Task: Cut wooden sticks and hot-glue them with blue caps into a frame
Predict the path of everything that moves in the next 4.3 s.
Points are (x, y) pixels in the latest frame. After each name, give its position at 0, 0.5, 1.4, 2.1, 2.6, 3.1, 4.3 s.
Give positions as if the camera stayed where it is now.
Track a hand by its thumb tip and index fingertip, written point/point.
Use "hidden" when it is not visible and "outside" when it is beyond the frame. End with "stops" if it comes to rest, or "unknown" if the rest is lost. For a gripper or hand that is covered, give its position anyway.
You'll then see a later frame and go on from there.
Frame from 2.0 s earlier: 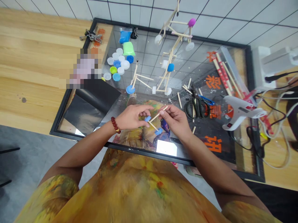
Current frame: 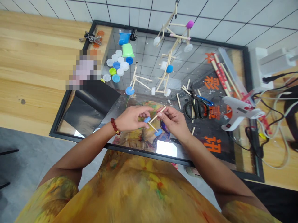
right hand: (158, 114)/(157, 113) (158, 114)/(157, 113) (158, 114)/(157, 115) (157, 114)/(157, 116) (157, 115)/(156, 112) (160, 113)/(161, 105) unknown

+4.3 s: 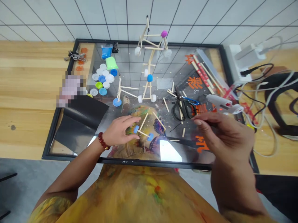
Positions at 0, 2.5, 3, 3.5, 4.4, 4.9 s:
white hot glue gun: (224, 105) (181, 124) (172, 124) (165, 124) stops
short wooden stick: (159, 121) (116, 131) (116, 132) stops
left hand: (140, 139)/(141, 120) (126, 132)/(123, 129) (126, 133)/(123, 130) (127, 134)/(124, 130) stops

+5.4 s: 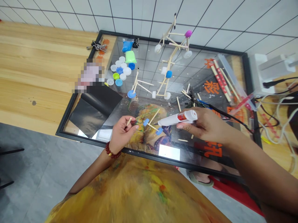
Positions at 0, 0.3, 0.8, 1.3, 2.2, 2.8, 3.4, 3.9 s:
white hot glue gun: (180, 118) (184, 120) (180, 123) stops
right hand: (177, 126)/(178, 125) (176, 132)/(182, 130) (176, 127)/(185, 129) (175, 128)/(182, 129) stops

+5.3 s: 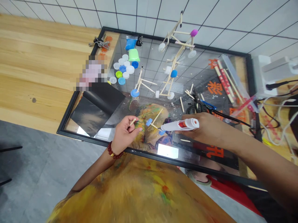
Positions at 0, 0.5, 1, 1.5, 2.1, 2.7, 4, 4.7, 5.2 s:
white hot glue gun: (182, 125) (182, 123) (183, 122) (182, 123) (182, 123) (183, 124) (183, 124) (256, 121) (249, 113)
short wooden stick: (132, 123) (132, 123) (132, 122) (132, 122) (133, 123) (133, 123) (132, 123) (129, 119) (148, 126)
right hand: (178, 129)/(185, 131) (178, 129)/(184, 130) (177, 129)/(179, 128) (177, 129)/(184, 129) (177, 129)/(184, 130) (178, 129)/(188, 130) (177, 130)/(186, 130) (238, 122)/(228, 121) (234, 116)/(236, 117)

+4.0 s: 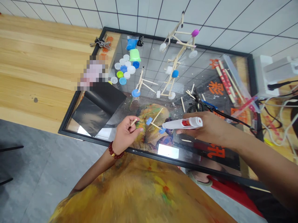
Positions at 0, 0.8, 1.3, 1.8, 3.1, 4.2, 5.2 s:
white hot glue gun: (184, 124) (257, 121) (250, 114) (249, 117) stops
short wooden stick: (133, 123) (131, 119) (149, 126) (169, 137) (163, 122) (162, 123) (161, 124)
left hand: (142, 128)/(138, 121) (139, 127)/(134, 116) (144, 131)/(149, 128) (156, 141)/(163, 137) (147, 122)/(149, 116) (148, 122)/(149, 116) (154, 128)/(150, 114)
right hand: (178, 130)/(188, 131) (240, 122)/(230, 121) (236, 116)/(237, 117) unknown

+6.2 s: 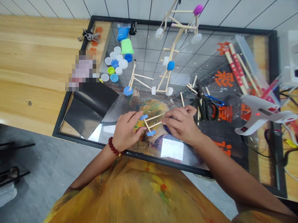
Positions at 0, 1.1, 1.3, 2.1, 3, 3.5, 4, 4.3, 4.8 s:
wooden stick frame with two blue caps: (149, 123) (150, 124) (150, 125) (153, 131) stops
short wooden stick: (156, 125) (160, 125) (160, 125) (160, 129) (159, 131) stops
left hand: (145, 127)/(143, 112) (143, 125)/(146, 114) (143, 125)/(146, 118) (145, 130)/(147, 124) stops
right hand: (165, 121)/(159, 121) (168, 119)/(167, 118) (170, 114)/(167, 114) (168, 126)/(165, 125) (166, 127)/(161, 129) stops

